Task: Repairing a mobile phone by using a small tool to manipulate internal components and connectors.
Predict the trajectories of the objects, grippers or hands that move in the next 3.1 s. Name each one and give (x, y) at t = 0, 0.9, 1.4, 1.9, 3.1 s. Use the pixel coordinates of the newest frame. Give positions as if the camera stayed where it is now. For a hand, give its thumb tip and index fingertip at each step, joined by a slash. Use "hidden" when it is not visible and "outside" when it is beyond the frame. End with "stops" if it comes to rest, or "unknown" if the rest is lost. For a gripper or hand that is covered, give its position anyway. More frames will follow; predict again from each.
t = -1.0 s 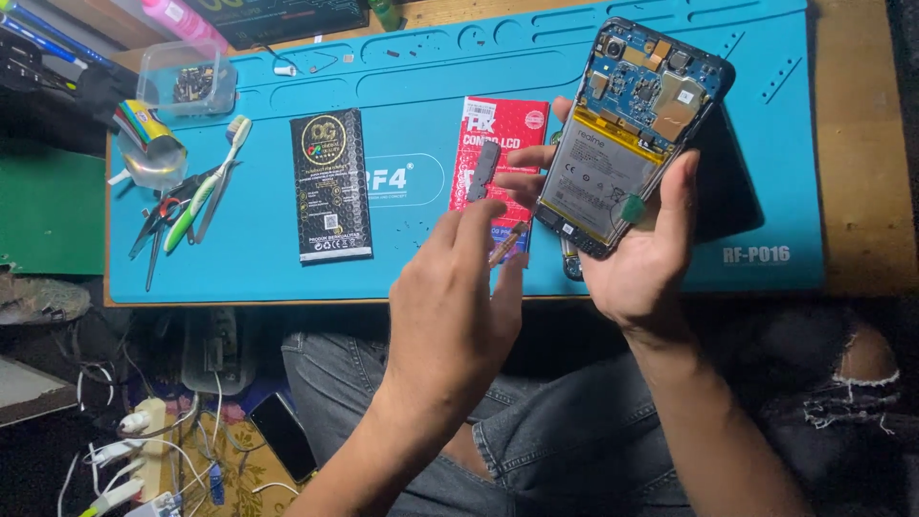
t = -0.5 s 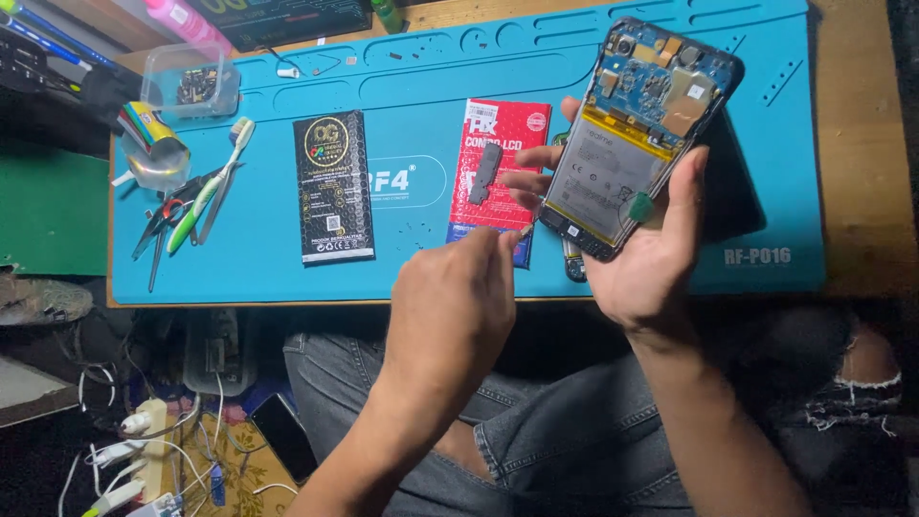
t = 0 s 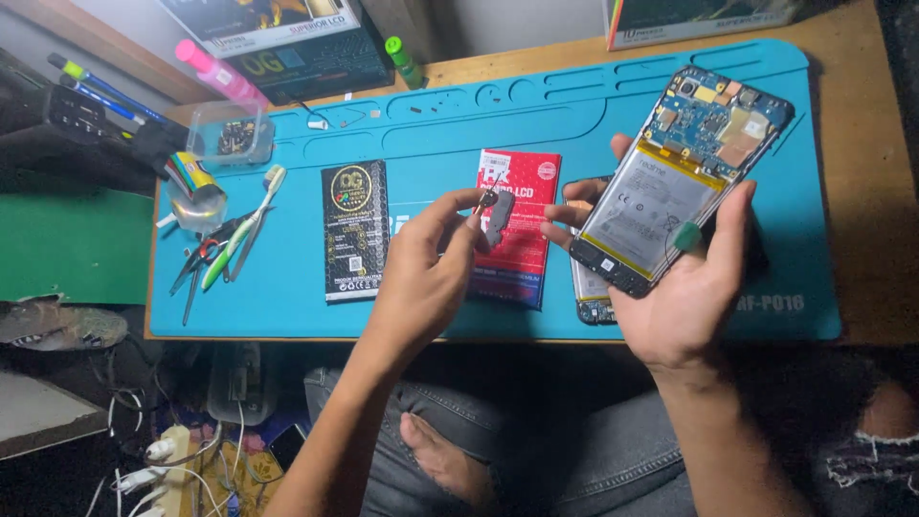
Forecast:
thin pry tool: (478, 208) (479, 80) (476, 73) (476, 88) hidden
small dark phone component: (488, 200) (500, 95) stops
left hand: (477, 216)/(492, 201) (496, 86)/(490, 95) (492, 77)/(480, 101) (476, 84)/(501, 95) (482, 78)/(485, 95)
right hand: (751, 187)/(612, 140) (756, 164)/(621, 132) stops

